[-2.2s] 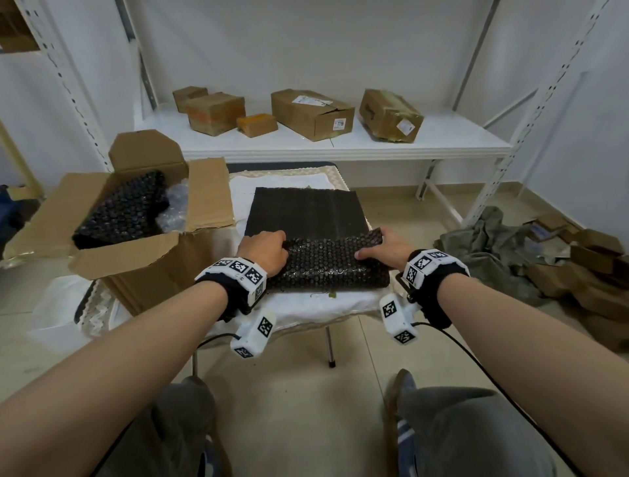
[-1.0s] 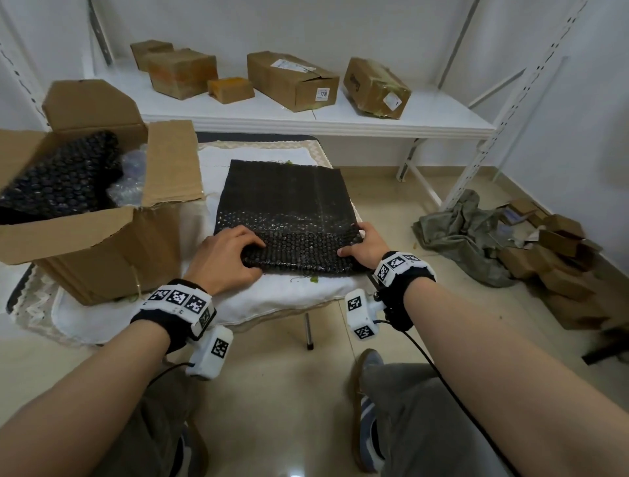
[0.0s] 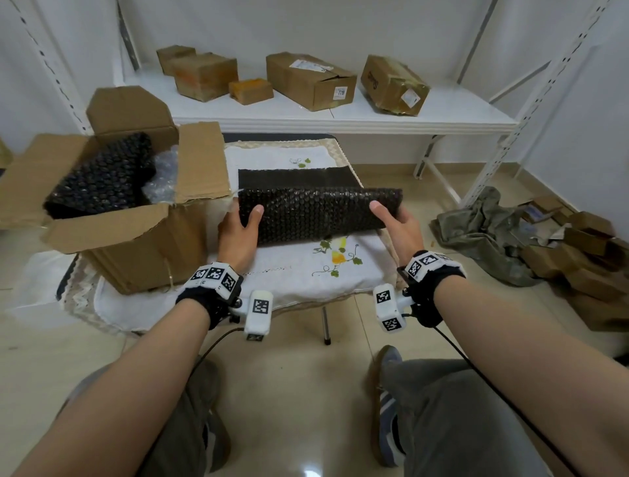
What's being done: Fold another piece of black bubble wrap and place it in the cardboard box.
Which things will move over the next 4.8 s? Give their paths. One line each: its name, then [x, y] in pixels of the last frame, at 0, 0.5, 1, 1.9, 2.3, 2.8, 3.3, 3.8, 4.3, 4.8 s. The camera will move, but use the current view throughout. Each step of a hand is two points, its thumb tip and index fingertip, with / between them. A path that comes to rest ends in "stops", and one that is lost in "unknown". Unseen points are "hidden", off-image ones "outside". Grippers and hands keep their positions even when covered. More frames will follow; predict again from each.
black bubble wrap sheet: [313, 209] [307, 219] [306, 216] [326, 182] [318, 194] [325, 204] [336, 188] [327, 189] [314, 194] [304, 201]
left hand: [259, 204]/[240, 198] [260, 227]/[237, 207] [297, 248]/[292, 218] [301, 191]/[310, 191] [302, 192]/[295, 187] [315, 198]/[312, 192] [337, 129]/[327, 120] [304, 126]/[317, 113] [313, 160]/[304, 111] [303, 161]/[298, 118]
right hand: [372, 206]/[376, 206] [358, 232]/[375, 204] [358, 218]/[364, 212] [330, 184]/[324, 189] [321, 205]/[323, 197] [337, 183]/[334, 184] [358, 146]/[349, 150] [366, 129]/[382, 101] [366, 144]/[374, 56] [340, 142]/[342, 90]

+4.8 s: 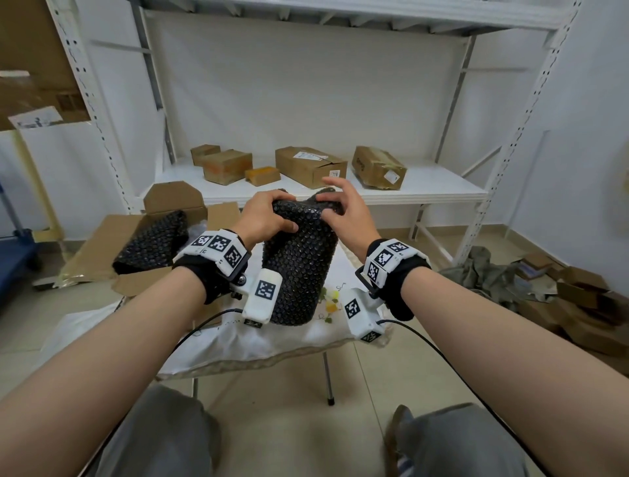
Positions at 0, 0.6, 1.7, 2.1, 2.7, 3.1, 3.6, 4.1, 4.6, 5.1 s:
black bubble wrap sheet: [299, 258] [301, 260] [301, 271] [320, 239] [369, 270] [368, 269] [351, 229] [364, 248] [319, 222] [313, 265]
cardboard box with flaps: [167, 266] [167, 266] [180, 263] [216, 257] [281, 265] [284, 282] stops
folded black bubble wrap: [153, 243] [153, 243] [153, 243] [153, 243] [153, 243] [275, 250] [287, 251] [288, 252] [286, 254] [277, 259]
left hand: [298, 229]/[295, 200] [297, 233]/[283, 224] [213, 282]/[208, 263] [257, 249]/[255, 230] [339, 284]/[323, 276] [269, 254]/[288, 235] [274, 273]/[298, 242] [278, 278]/[299, 246] [278, 271]/[295, 240] unknown
right hand: [323, 216]/[323, 183] [311, 227]/[321, 195] [315, 235]/[325, 222] [342, 209]/[357, 194] [375, 229]/[378, 211] [361, 228]/[363, 221] [357, 185]/[355, 184] [354, 201]/[357, 204] [330, 177]/[334, 174] [315, 220]/[320, 222]

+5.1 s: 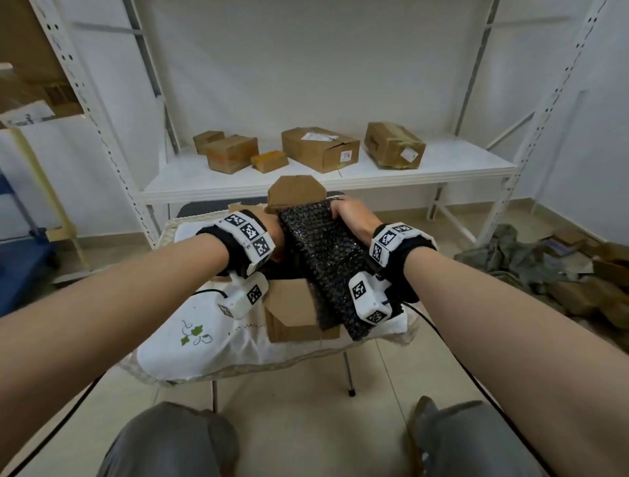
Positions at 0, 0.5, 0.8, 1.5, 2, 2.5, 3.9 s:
black bubble wrap sheet: [329, 264] [326, 263] [333, 210] [311, 213] [293, 216] [298, 221] [298, 237]
folded black bubble wrap: [288, 260] [279, 266] [284, 253] [264, 261] hidden hidden hidden
right hand: [329, 213]/[334, 215] [324, 212]/[327, 215] [350, 179]/[349, 180] [330, 178]/[340, 160] [300, 181]/[312, 169] [303, 195]/[315, 188] [309, 226]/[315, 205]

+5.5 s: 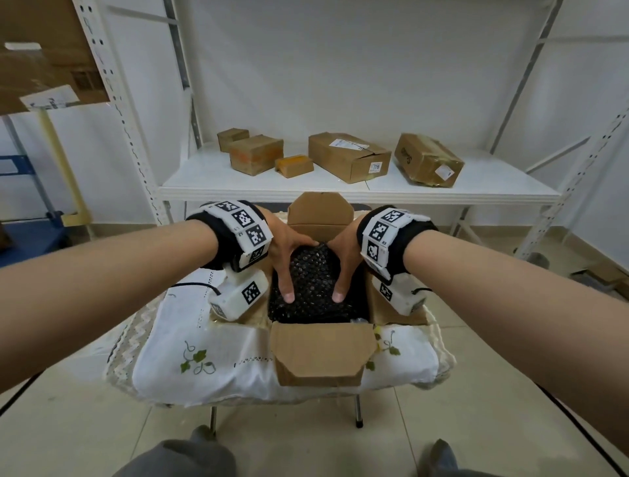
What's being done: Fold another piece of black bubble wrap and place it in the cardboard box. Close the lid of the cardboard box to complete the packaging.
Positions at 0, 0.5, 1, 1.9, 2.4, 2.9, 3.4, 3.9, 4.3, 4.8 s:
black bubble wrap sheet: [314, 283] [314, 295] [278, 308] [307, 297] [321, 291] [315, 299] [306, 300] [311, 305] [321, 289] [311, 293]
left hand: [287, 298]/[314, 244] [306, 323]/[320, 245] [302, 284]/[316, 246] unknown
right hand: [327, 297]/[332, 271] [332, 299]/[326, 278] [293, 319]/[308, 327] unknown

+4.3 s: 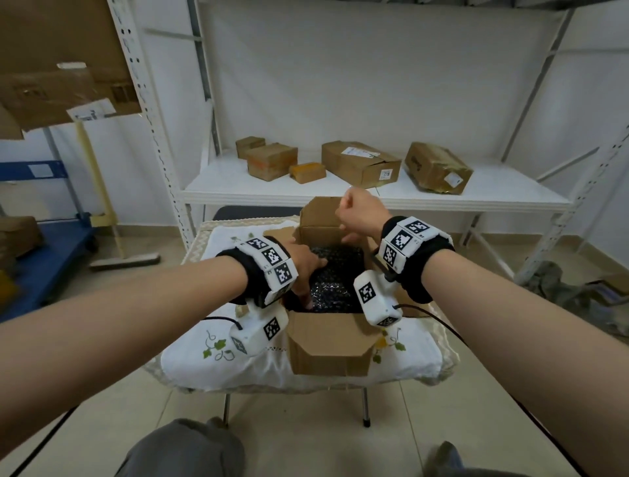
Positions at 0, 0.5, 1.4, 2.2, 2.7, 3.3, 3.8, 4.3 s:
left hand: [314, 300]/[327, 253] [299, 292]/[305, 267] [325, 293]/[312, 268] [321, 302]/[319, 246] [324, 300]/[319, 246] [313, 242]/[317, 218] [319, 294]/[324, 247] [316, 295]/[323, 259]
right hand: [341, 214]/[339, 212] [339, 235]/[337, 228] [345, 209]/[342, 226] [403, 220]/[402, 210] [346, 282]/[344, 241] [349, 283]/[347, 244] [344, 286]/[342, 239] [341, 286]/[339, 252]

